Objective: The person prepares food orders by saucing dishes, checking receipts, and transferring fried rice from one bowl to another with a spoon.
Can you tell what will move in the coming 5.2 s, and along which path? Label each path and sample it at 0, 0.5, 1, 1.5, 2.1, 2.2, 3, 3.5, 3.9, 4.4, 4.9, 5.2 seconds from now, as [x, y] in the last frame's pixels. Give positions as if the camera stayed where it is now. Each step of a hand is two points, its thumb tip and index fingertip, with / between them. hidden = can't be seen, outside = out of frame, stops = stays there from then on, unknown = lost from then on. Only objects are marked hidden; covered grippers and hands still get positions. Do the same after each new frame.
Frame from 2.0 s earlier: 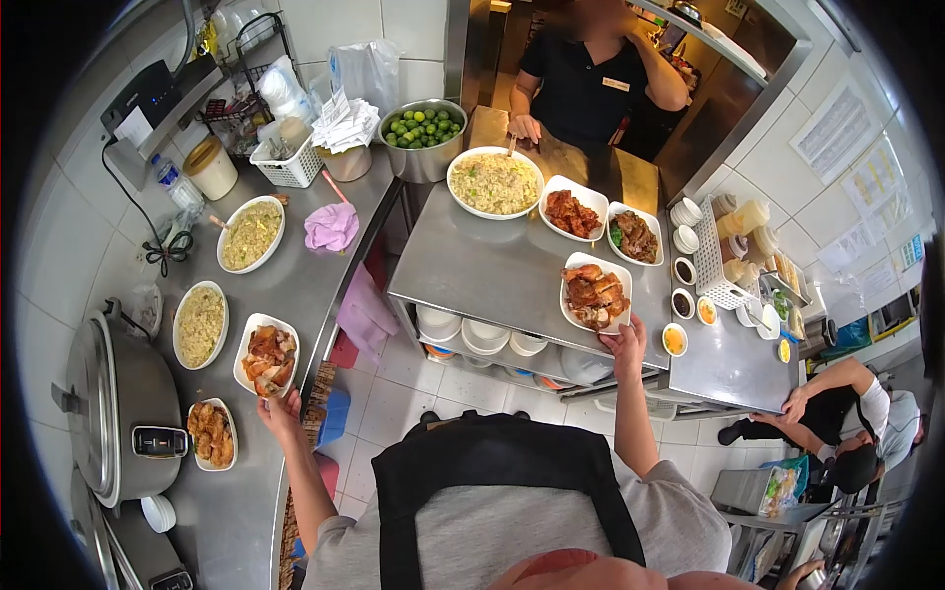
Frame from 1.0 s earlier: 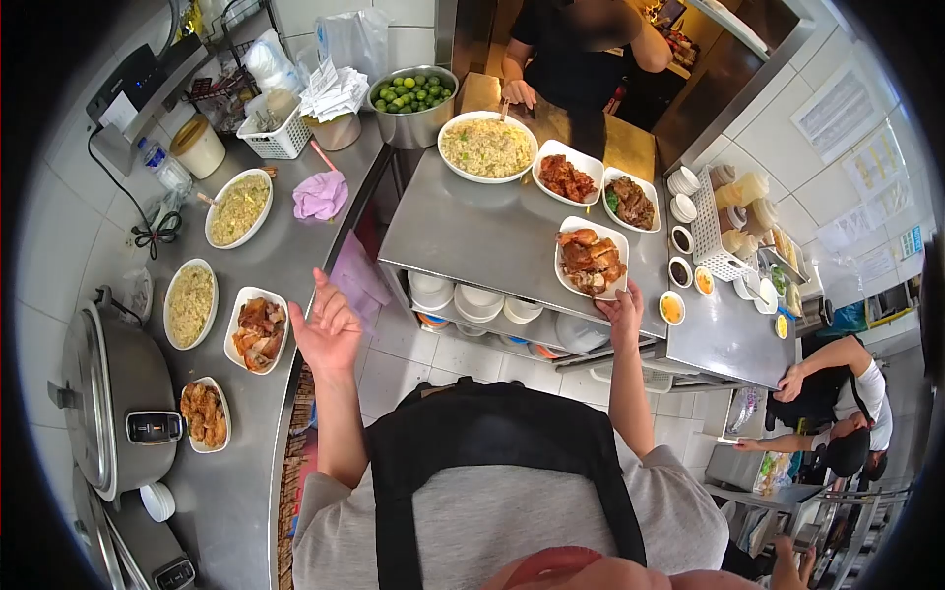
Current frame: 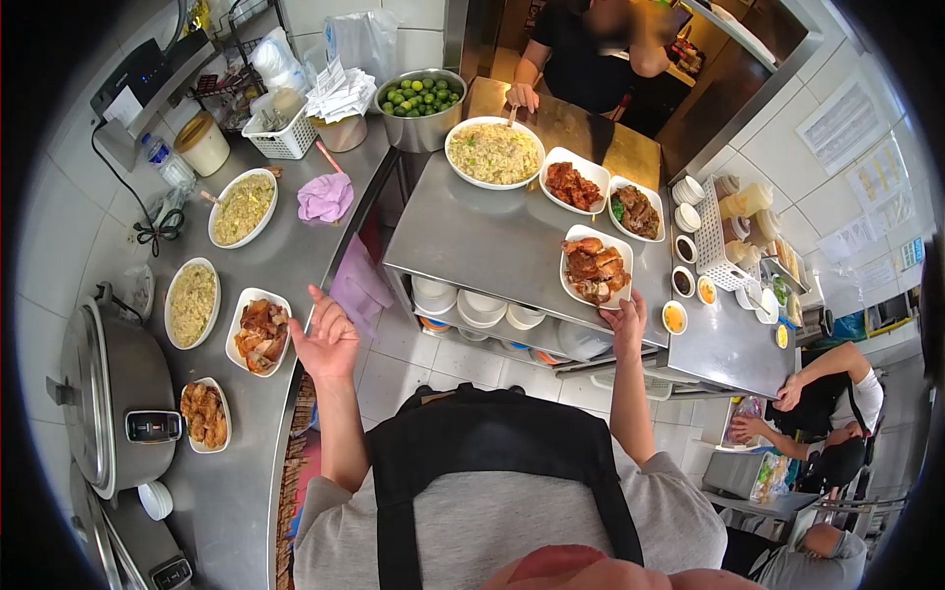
square white plate of chopped roast chicken: [260, 332] [260, 332] [258, 334] [350, 293] [477, 246] stops
sauce squeeze bottle with dark cap: [744, 252] [744, 252] [744, 252] [744, 252] [758, 224] [735, 216] [531, 262] [513, 230] [481, 244] [524, 235] [733, 238] [750, 252]
left hand: [287, 312]/[311, 286] [359, 316]/[377, 311] [270, 364]/[268, 360] [340, 334]/[340, 320] [455, 277]/[439, 257] [444, 280]/[420, 257] [357, 328]/[342, 301] [354, 331]/[340, 305] [348, 337]/[333, 311] [366, 332]/[352, 306] [423, 310]/[409, 286] [453, 313]/[431, 292]
right hand: [624, 300]/[628, 288] [626, 299]/[631, 289] [624, 297]/[626, 283] [722, 274]/[737, 275] [757, 218]/[774, 221] [737, 210]/[750, 201] [527, 278]/[528, 248] [518, 251]/[522, 224] [493, 261]/[491, 235] [522, 255]/[531, 229] [728, 236]/[738, 229] [741, 248]/[758, 248]

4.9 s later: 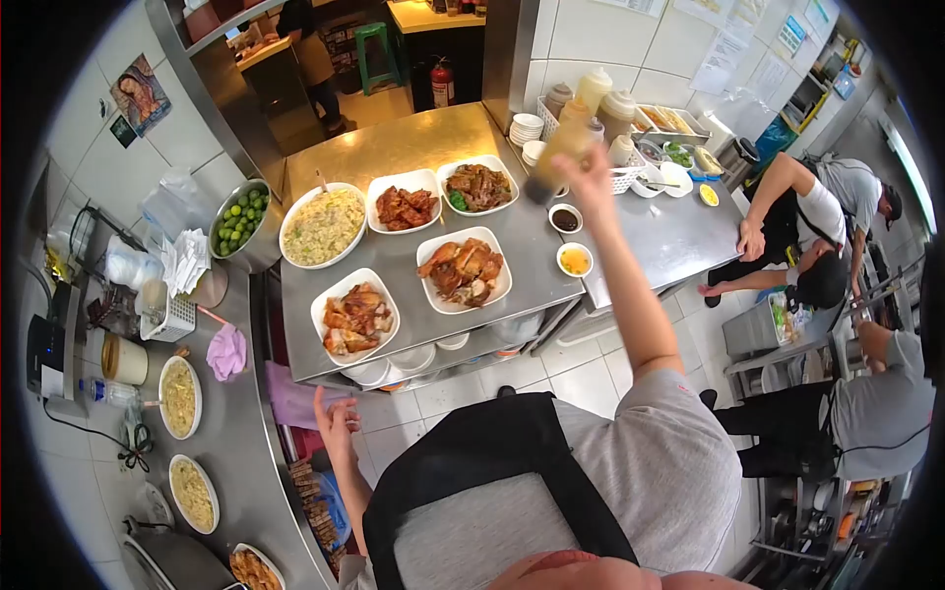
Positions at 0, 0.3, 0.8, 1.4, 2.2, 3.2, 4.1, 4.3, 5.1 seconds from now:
square white plate of chopped roast chicken: [356, 317] [356, 317] [356, 317] [356, 317] [356, 317] [356, 317] [289, 383] [237, 452] [228, 466]
sauce squeeze bottle with dark cap: [558, 159] [612, 147] [597, 152] [597, 152] [597, 152] [597, 152] hidden hidden hidden
translucent squeeze bottle of brown sauce: [622, 149] [624, 148] [627, 146] [392, 286] [396, 278] [653, 132] hidden hidden hidden
purple cleaning cloth: [226, 351] [226, 351] [226, 351] [226, 351] [226, 351] [226, 351] [226, 351] [226, 351] [240, 498]
left hand: [341, 401]/[322, 387] [364, 389]/[341, 380] [362, 400]/[339, 392] [339, 394]/[317, 378] [348, 382]/[337, 366] [354, 431]/[344, 427] [282, 432]/[267, 418] [246, 489]/[233, 484] [283, 589]/outside
right hand: [553, 160]/[565, 142] [601, 149]/[620, 137] [615, 154]/[637, 146] [412, 296]/[391, 265] [391, 299]/[387, 286] [655, 125]/[671, 118] [290, 318]/[280, 291] [226, 361]/[210, 351] [234, 501]/[224, 488]

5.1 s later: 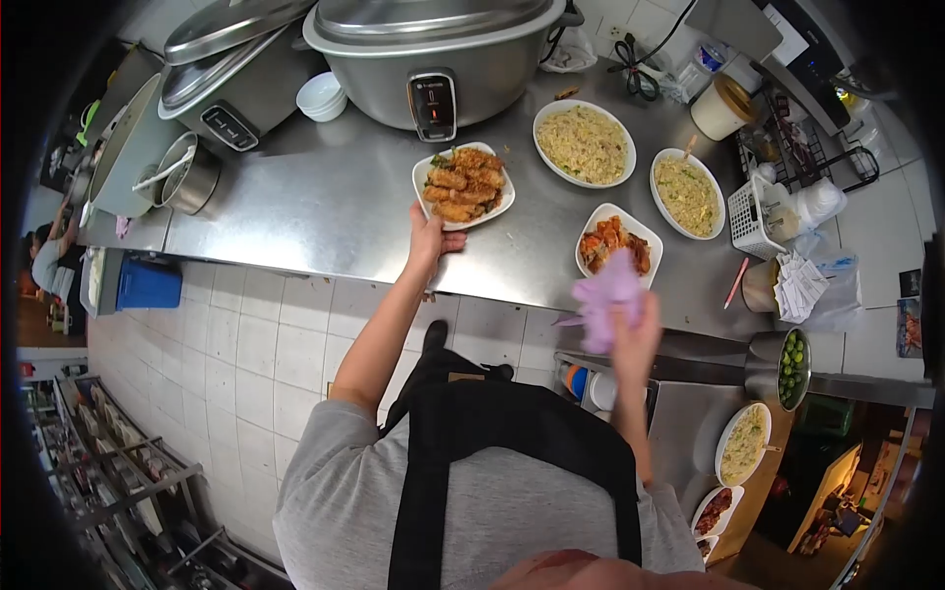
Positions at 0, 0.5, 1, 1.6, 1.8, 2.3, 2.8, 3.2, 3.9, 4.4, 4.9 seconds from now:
white plate of breaded fried pieces: [464, 186] [352, 214] [313, 216] [462, 220] [495, 211] [507, 200] stops
purple cleaning cloth: [607, 299] [515, 185] [444, 162] [570, 374] [565, 462] [626, 453] [688, 355] [695, 294] [710, 297] stops
pair of white order receipts: hidden hidden hidden hidden hidden hidden hidden hidden hidden [766, 478] [698, 488]
left hand: [437, 220]/[424, 202] [321, 256]/[319, 226] [284, 260]/[283, 232] [417, 245]/[420, 215] [458, 230]/[454, 211] [591, 396]/[600, 373] [677, 332]/[693, 309] [772, 40]/[771, 33] unknown
right hand: [615, 304]/[629, 288] [530, 163]/[548, 157] [420, 145]/[434, 138] [579, 381]/[588, 368] [580, 464]/[585, 459] [647, 475]/[636, 478] [723, 355]/[725, 351] [687, 273]/[706, 259] [782, 378]/[801, 376] [758, 485]/[780, 483] [687, 490]/[706, 483]

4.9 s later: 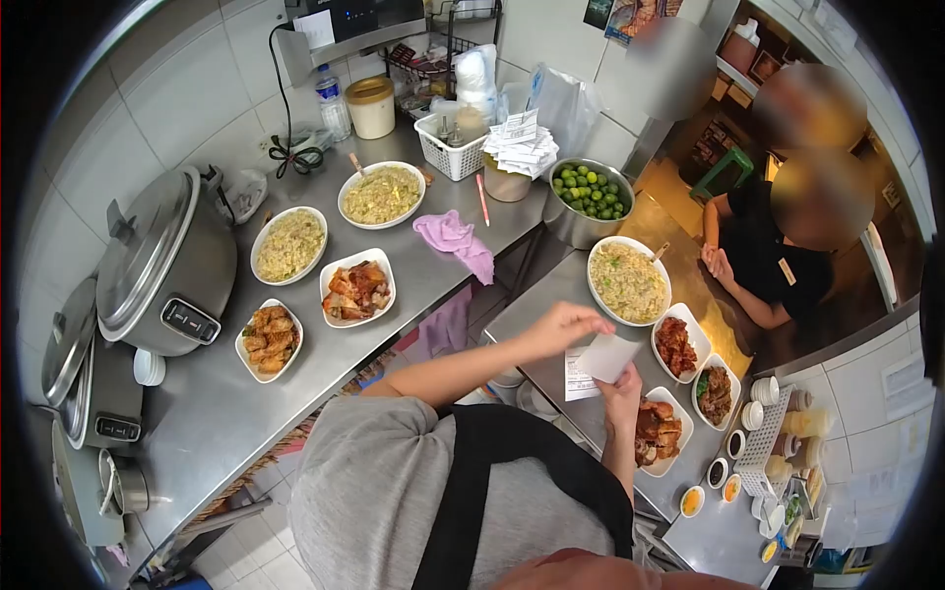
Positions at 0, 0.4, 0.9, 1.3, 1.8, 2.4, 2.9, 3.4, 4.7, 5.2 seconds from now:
pair of white order receipts: [596, 364] [535, 284] [555, 240] [559, 244] [548, 235] [533, 117] [523, 143] stops
left hand: [594, 357]/[613, 334] [526, 259]/[533, 266] [521, 223]/[547, 232] unknown
right hand: [596, 374]/[609, 350] [560, 321]/[567, 302] [568, 245]/[585, 239] [572, 249]/[591, 243] [552, 265]/[578, 254] [578, 409]/[592, 402] [621, 357]/[625, 343] [583, 369]/[534, 359] [574, 392]/[537, 397] [571, 392]/[535, 396]

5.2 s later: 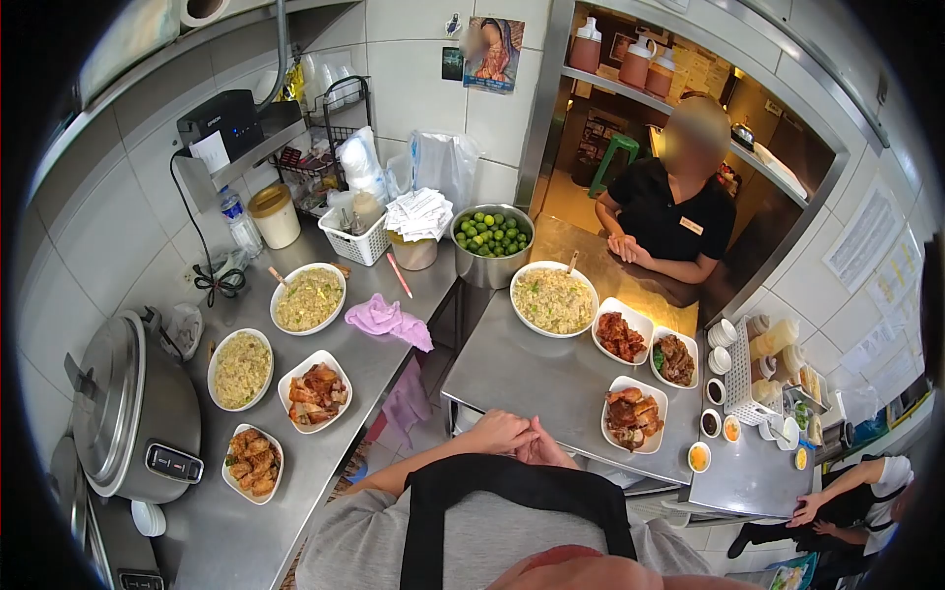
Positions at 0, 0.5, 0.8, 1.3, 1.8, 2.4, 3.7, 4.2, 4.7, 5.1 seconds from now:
white printed order slip: hidden hidden hidden hidden [208, 104] [206, 101] [615, 231] hidden hidden hidden
white printed order slip: hidden hidden hidden hidden hidden hidden [545, 181] [482, 226] [566, 261] [670, 390]
white printed order slip: hidden hidden hidden hidden hidden hidden hidden [442, 239] [531, 236] [661, 364]
left hand: [535, 436]/[518, 432] [534, 436]/[518, 433] [534, 435]/[518, 433] [281, 164]/[285, 161] [187, 113]/[185, 117] [198, 108]/[191, 112] [531, 172]/[547, 163] [476, 226]/[473, 213] [565, 261]/[565, 248] [660, 364]/[677, 368]
right hand: [539, 414]/[508, 431] [538, 415]/[501, 428] [538, 415]/[502, 428] [526, 400]/[511, 400] [521, 380]/[514, 382] [494, 367]/[492, 362] [644, 229]/[632, 216] [713, 10]/[709, 1] [701, 142]/[695, 131] [688, 399]/[688, 395]

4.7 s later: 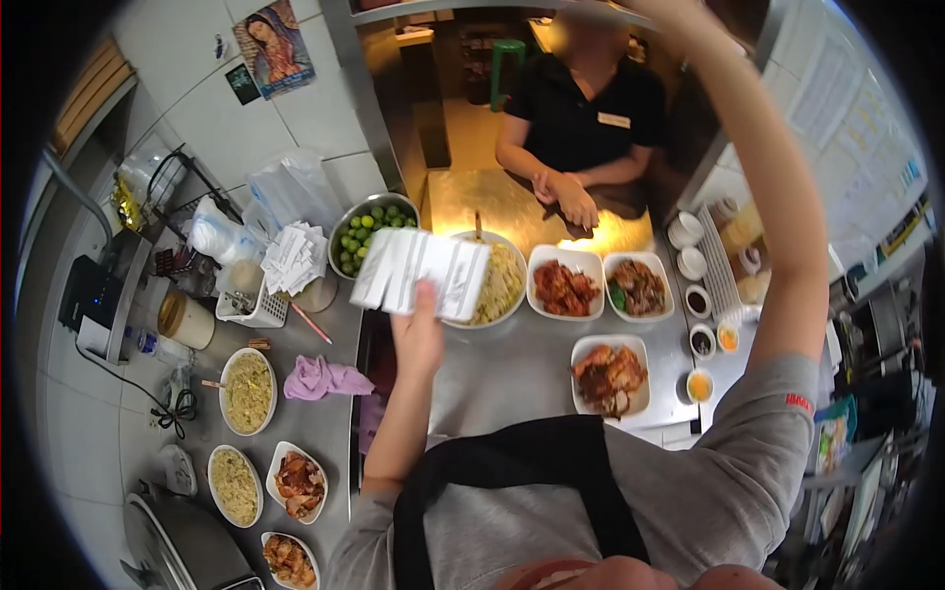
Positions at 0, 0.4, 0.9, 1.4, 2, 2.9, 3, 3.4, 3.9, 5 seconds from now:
white printed order slip: [443, 277] [633, 391] [766, 504] [809, 495] hidden hidden hidden hidden hidden hidden
white printed order slip: [384, 270] [613, 359] [763, 443] [793, 494] [852, 402] [856, 428] [857, 431] [825, 460] [820, 558] outside
left hand: [438, 282]/[436, 256] [610, 369]/[638, 349] [770, 440]/[773, 393] [808, 485]/[811, 480] [850, 401]/[856, 390] unknown
right hand: [569, 31]/[554, 16] [659, 400]/[658, 395] [773, 515]/[774, 509] [818, 511]/[821, 500] unknown

